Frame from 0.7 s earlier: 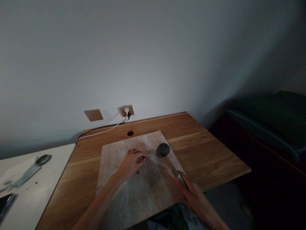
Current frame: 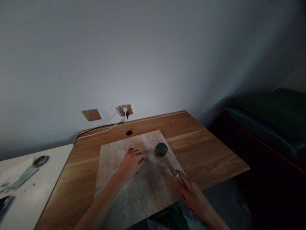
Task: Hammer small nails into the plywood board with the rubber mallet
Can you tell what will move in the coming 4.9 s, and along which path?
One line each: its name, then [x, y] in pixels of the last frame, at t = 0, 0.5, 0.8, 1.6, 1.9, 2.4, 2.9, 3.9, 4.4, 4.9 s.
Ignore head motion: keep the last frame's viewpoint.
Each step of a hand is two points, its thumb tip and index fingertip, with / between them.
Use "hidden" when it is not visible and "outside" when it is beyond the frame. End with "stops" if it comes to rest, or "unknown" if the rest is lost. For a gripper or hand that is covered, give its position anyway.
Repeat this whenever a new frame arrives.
rubber mallet with wooden handle: [173, 170] [166, 168] [163, 170] [177, 170] [177, 171] [176, 170] [177, 170] [176, 168] [175, 166] [183, 167]
left hand: [143, 158]/[146, 160] [141, 159]/[147, 154] [141, 159]/[146, 145] [137, 168]/[139, 169] [136, 167]/[138, 169] [150, 159]/[151, 161] [149, 155]/[152, 156] [148, 156]/[153, 150] [148, 156]/[153, 149] [137, 172]/[140, 175]
right hand: [173, 177]/[169, 174] [169, 177]/[165, 170] [166, 178]/[164, 170] [179, 177]/[175, 172] [179, 178]/[175, 174] stops

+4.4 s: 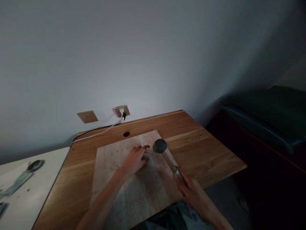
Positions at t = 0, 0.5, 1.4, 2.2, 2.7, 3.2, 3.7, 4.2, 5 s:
rubber mallet with wooden handle: [172, 167] [181, 168] [184, 169] [180, 169] [177, 169] [180, 170] [170, 170] [162, 170] [218, 146]
plywood board: [135, 176] [135, 176] [135, 176] [135, 176] [135, 176] [135, 176] [135, 176] [135, 176] [153, 167]
left hand: [145, 158]/[150, 150] [134, 174]/[137, 177] [152, 156]/[156, 155] [153, 156]/[157, 155] [153, 157]/[156, 149] [153, 157]/[156, 149] [139, 162]/[142, 155] [104, 184]/[104, 175] [124, 181]/[123, 169]
right hand: [173, 174]/[170, 174] [181, 176]/[177, 175] [181, 176]/[176, 174] unknown

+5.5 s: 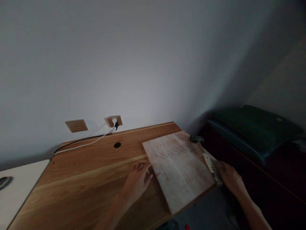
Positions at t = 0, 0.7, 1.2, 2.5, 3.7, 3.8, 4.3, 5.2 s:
plywood board: [178, 165] [172, 165] [132, 188] [127, 193] stops
left hand: [149, 176]/[152, 166] [145, 148]/[143, 144] [101, 169]/[99, 163] [106, 184]/[109, 188] [112, 179]/[112, 181] [113, 183]/[116, 184] [118, 176]/[120, 179] [121, 171]/[125, 173]
right hand: [218, 165]/[216, 162] [216, 169]/[212, 164] [184, 185]/[179, 180] [140, 171]/[141, 174] [137, 176]/[136, 176] [136, 175]/[135, 176] [132, 175]/[131, 176] [130, 171]/[125, 173]

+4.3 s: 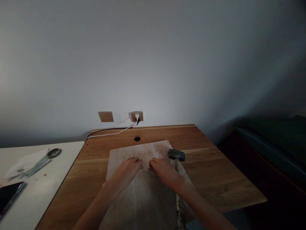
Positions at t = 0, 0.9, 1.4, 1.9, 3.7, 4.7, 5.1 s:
rubber mallet with wooden handle: [178, 184] [178, 184] [178, 184] [174, 180] [168, 184] stops
plywood board: [147, 183] [147, 183] [147, 183] [145, 184] [99, 186] [148, 191] [146, 188]
left hand: [138, 166]/[140, 169] [142, 162]/[146, 165] [130, 184]/[133, 170] outside/[129, 207] [50, 201]/[53, 192] [104, 197]/[107, 192] [134, 178]/[141, 170]
right hand: [151, 168]/[150, 169] [150, 164]/[145, 165] [176, 168]/[171, 163] [172, 174]/[172, 174] [147, 181]/[145, 174] [194, 186]/[192, 180] [168, 186]/[164, 175]

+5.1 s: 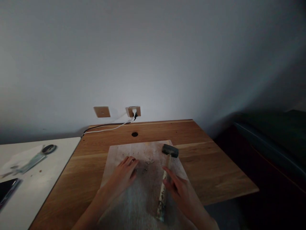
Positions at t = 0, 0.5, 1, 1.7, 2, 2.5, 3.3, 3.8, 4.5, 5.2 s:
rubber mallet with wooden handle: [165, 177] [170, 178] [184, 171] [166, 179] [167, 179] [168, 179] [168, 179] [163, 181] [155, 185] [145, 194]
left hand: [132, 172]/[139, 165] [120, 176]/[129, 172] [111, 175]/[121, 173] unknown
right hand: [165, 179]/[162, 169] [167, 181]/[165, 172] [179, 177]/[178, 180] [171, 195]/[170, 185] [171, 194]/[169, 185] [169, 190]/[170, 182] [168, 190]/[168, 182] unknown

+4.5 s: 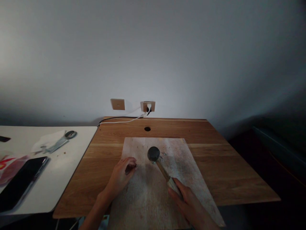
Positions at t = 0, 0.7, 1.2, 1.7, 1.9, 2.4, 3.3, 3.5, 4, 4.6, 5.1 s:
rubber mallet with wooden handle: [168, 178] [159, 186] [163, 185] [165, 185] [175, 182] [185, 180] [183, 180] [183, 180] [184, 180] [184, 180] [183, 183]
small metal nail: [153, 161] [153, 161] [153, 161] [153, 161] [153, 161] [153, 161] [141, 163] stops
left hand: [133, 167]/[136, 164] [132, 168]/[135, 163] [133, 168]/[135, 161] [133, 167]/[135, 165] [133, 167]/[135, 166] [148, 166]/[154, 161] [137, 168]/[143, 164] [140, 167]/[145, 166] [140, 168]/[144, 163] [140, 167]/[145, 160] [141, 168]/[145, 160]
right hand: [169, 187]/[167, 180] [161, 195]/[161, 185] [164, 196]/[160, 185] [168, 196]/[167, 185] [178, 191]/[177, 183] [187, 187]/[185, 180] [186, 188]/[182, 180] [186, 188]/[182, 180] [186, 187]/[182, 180] [186, 187]/[182, 181] [185, 191]/[183, 185]

